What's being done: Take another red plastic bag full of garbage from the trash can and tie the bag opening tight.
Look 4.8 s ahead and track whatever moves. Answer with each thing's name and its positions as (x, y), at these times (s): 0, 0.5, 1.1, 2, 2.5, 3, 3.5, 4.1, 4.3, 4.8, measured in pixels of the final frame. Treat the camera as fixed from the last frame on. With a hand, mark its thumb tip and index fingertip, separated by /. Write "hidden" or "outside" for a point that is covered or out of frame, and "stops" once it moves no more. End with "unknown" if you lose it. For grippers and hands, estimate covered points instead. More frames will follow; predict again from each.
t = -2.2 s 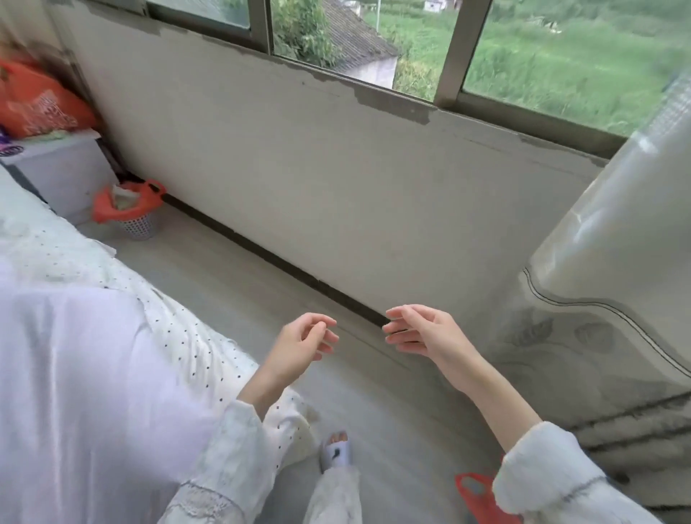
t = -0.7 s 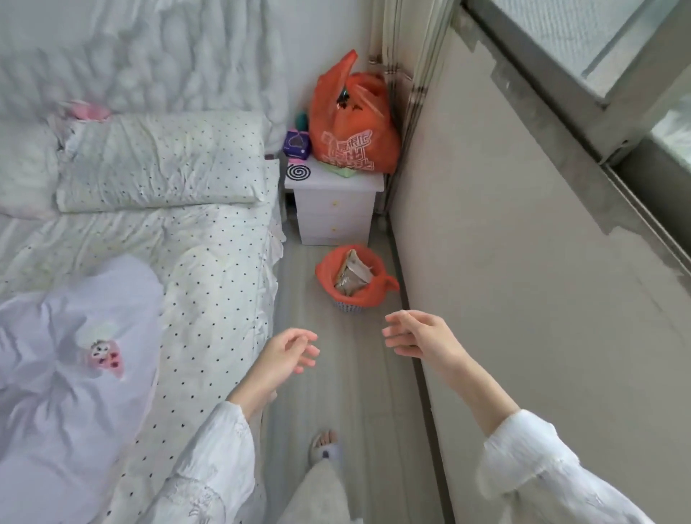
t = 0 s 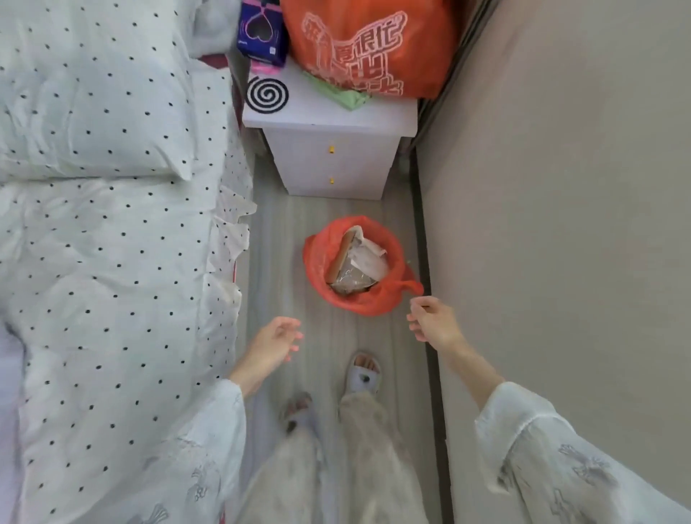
red plastic garbage bag: (356, 266) (359, 273) (357, 279) (357, 289) (351, 284) (357, 266) (366, 240) (373, 187) (372, 194) (337, 367)
left hand: (294, 324)/(300, 324) (319, 285)/(316, 281) (321, 281)/(322, 281) (318, 278)/(317, 275) (304, 262)/(307, 256) (323, 223)/(323, 221) (346, 166)/(348, 167) (334, 128)/(343, 130) (325, 109)/(336, 108) (279, 311)/(291, 304)
right hand: (413, 304)/(407, 304) (398, 274)/(397, 280) (386, 277)/(378, 282) (383, 267)/(374, 277) (387, 269)/(379, 272) (396, 239)/(385, 245) (415, 183)/(406, 188) (435, 144)/(421, 152) (451, 119)/(435, 134) (417, 314)/(390, 333)

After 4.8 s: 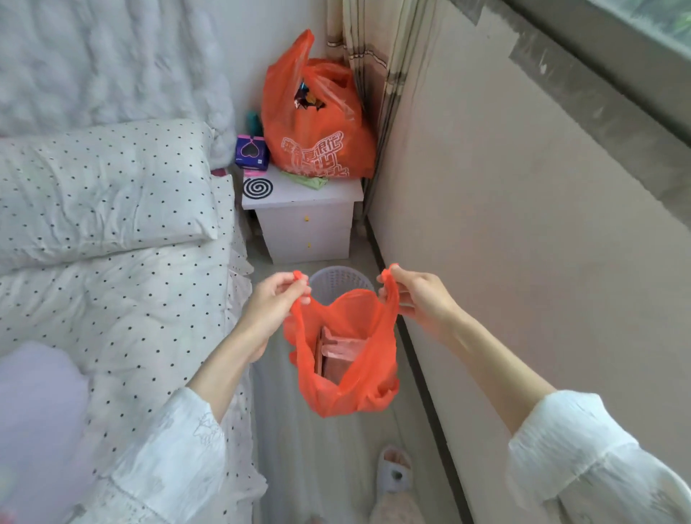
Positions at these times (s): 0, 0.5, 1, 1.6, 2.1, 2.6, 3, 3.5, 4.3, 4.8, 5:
red plastic garbage bag: (343, 351) (371, 453) (380, 479) (377, 464) (373, 459) (371, 455) (367, 451) (371, 460) (373, 473) (372, 477) (375, 480)
left hand: (305, 276)/(311, 275) (331, 427)/(335, 424) (350, 449)/(350, 439) (361, 403)/(356, 389) (360, 424)/(352, 406) (331, 409)/(338, 418) (348, 421)/(344, 409) (343, 412)/(349, 426) (367, 423)/(367, 437) (375, 435)/(372, 447) (366, 439)/(366, 444)
right hand: (388, 265)/(375, 281) (400, 419)/(396, 431) (399, 432)/(402, 428) (402, 396)/(409, 400) (388, 424)/(387, 412) (410, 410)/(408, 424) (398, 411)/(391, 419) (411, 407)/(405, 424) (388, 428)/(389, 430) (392, 411)/(383, 431) (384, 421)/(390, 446)

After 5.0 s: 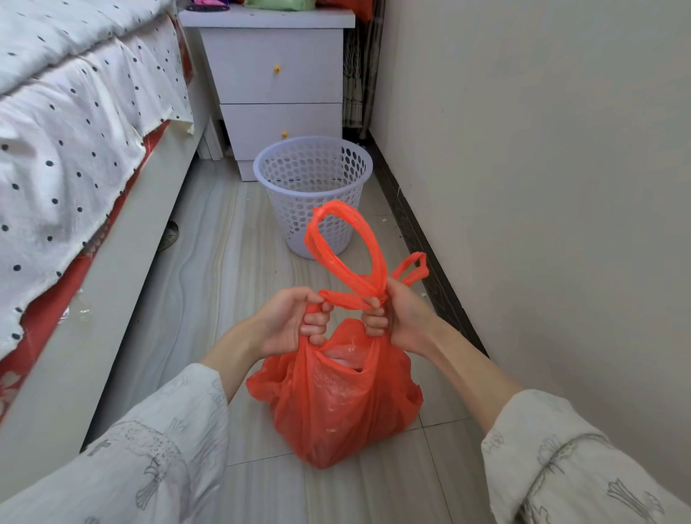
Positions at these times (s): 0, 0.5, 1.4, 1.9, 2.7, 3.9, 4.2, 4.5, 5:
red plastic garbage bag: (339, 392) (344, 389) (343, 376) (342, 366) (345, 383) (366, 393) (411, 401) (380, 380) (349, 413)
left hand: (325, 304)/(325, 311) (317, 313)/(340, 314) (298, 272)/(303, 231) (277, 223)/(282, 213) (219, 318)/(216, 309) (339, 296)/(342, 314) (361, 296)/(359, 321) (317, 264)/(325, 295) (323, 266)/(327, 295)
right hand: (366, 275)/(375, 305) (364, 301)/(356, 298) (373, 272)/(358, 276) (417, 260)/(404, 274) (480, 305)/(466, 318) (443, 286)/(428, 306) (468, 289)/(453, 303) (441, 271)/(442, 298) (369, 319)/(363, 337)

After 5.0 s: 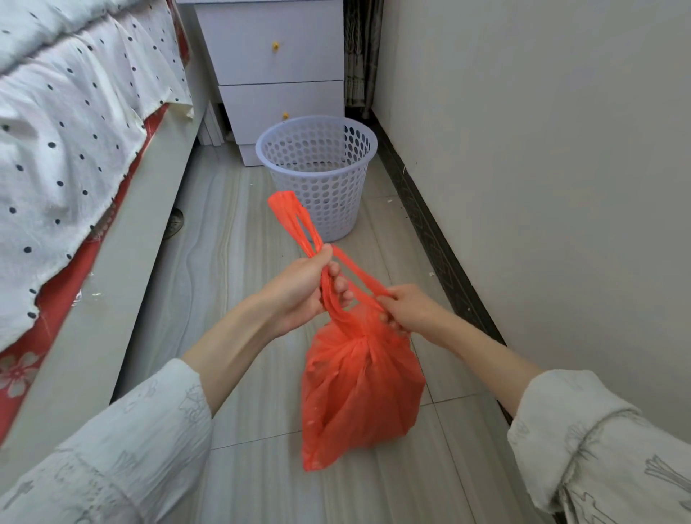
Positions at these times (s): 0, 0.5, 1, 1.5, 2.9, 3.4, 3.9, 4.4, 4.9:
red plastic garbage bag: (361, 387) (362, 401) (358, 394) (366, 375) (377, 382) (386, 388) (389, 381) (404, 346) (407, 356)
left hand: (332, 242)/(337, 271) (308, 246)/(332, 257) (340, 276)/(335, 288) (368, 296)/(340, 315) (377, 333)/(379, 331) (370, 331)/(369, 314) (382, 328)/(378, 340) (401, 311)/(392, 325) (370, 322)/(363, 332)
right hand: (378, 296)/(373, 314) (329, 335)/(348, 345) (345, 297)/(348, 334) (374, 300)/(374, 319) (384, 321)/(376, 313) (379, 332)/(367, 321) (389, 297)/(389, 304) (415, 262)/(419, 264) (427, 276)/(427, 278)

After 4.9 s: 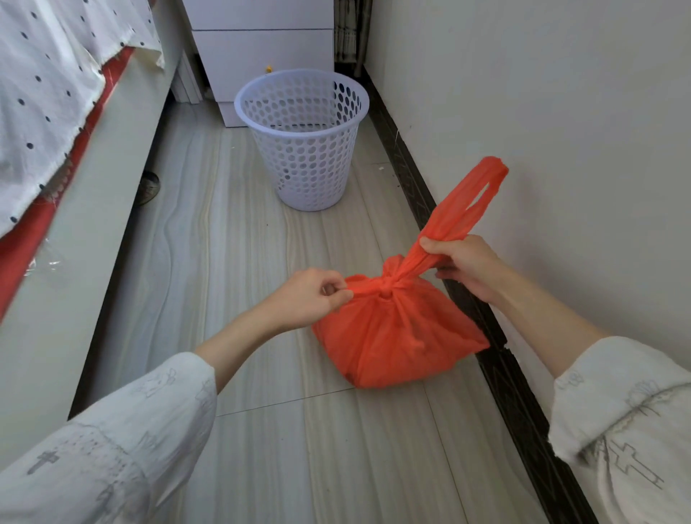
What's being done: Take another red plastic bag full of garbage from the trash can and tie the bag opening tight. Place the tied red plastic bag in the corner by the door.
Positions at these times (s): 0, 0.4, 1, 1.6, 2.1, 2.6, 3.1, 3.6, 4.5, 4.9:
red plastic garbage bag: (394, 326) (365, 303) hidden hidden hidden hidden hidden hidden hidden hidden
left hand: (355, 292)/(348, 302) (301, 317)/(310, 316) unknown
right hand: (416, 244)/(416, 247) (381, 294)/(385, 287) unknown

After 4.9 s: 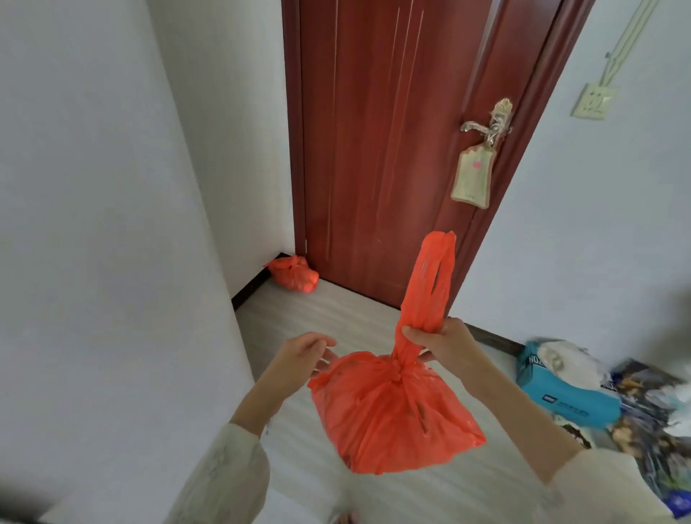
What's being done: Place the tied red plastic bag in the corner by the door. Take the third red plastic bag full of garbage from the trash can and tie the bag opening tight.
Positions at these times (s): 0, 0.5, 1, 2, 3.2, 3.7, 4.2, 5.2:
red plastic garbage bag: (393, 411) (378, 233) (338, 194) (260, 253) (284, 200) hidden hidden hidden
left hand: (323, 340)/(338, 345) (332, 224)/(341, 226) (305, 208)/(311, 207) (258, 264)/(261, 266) (303, 242)/(302, 242) (371, 289)/(365, 284) (364, 452)/(350, 438) unknown
right hand: (401, 330)/(402, 336) (371, 207)/(373, 213) (329, 186)/(329, 191) (269, 251)/(267, 253) (284, 218)/(288, 226) (332, 265)/(343, 265) (274, 416)/(297, 416) unknown

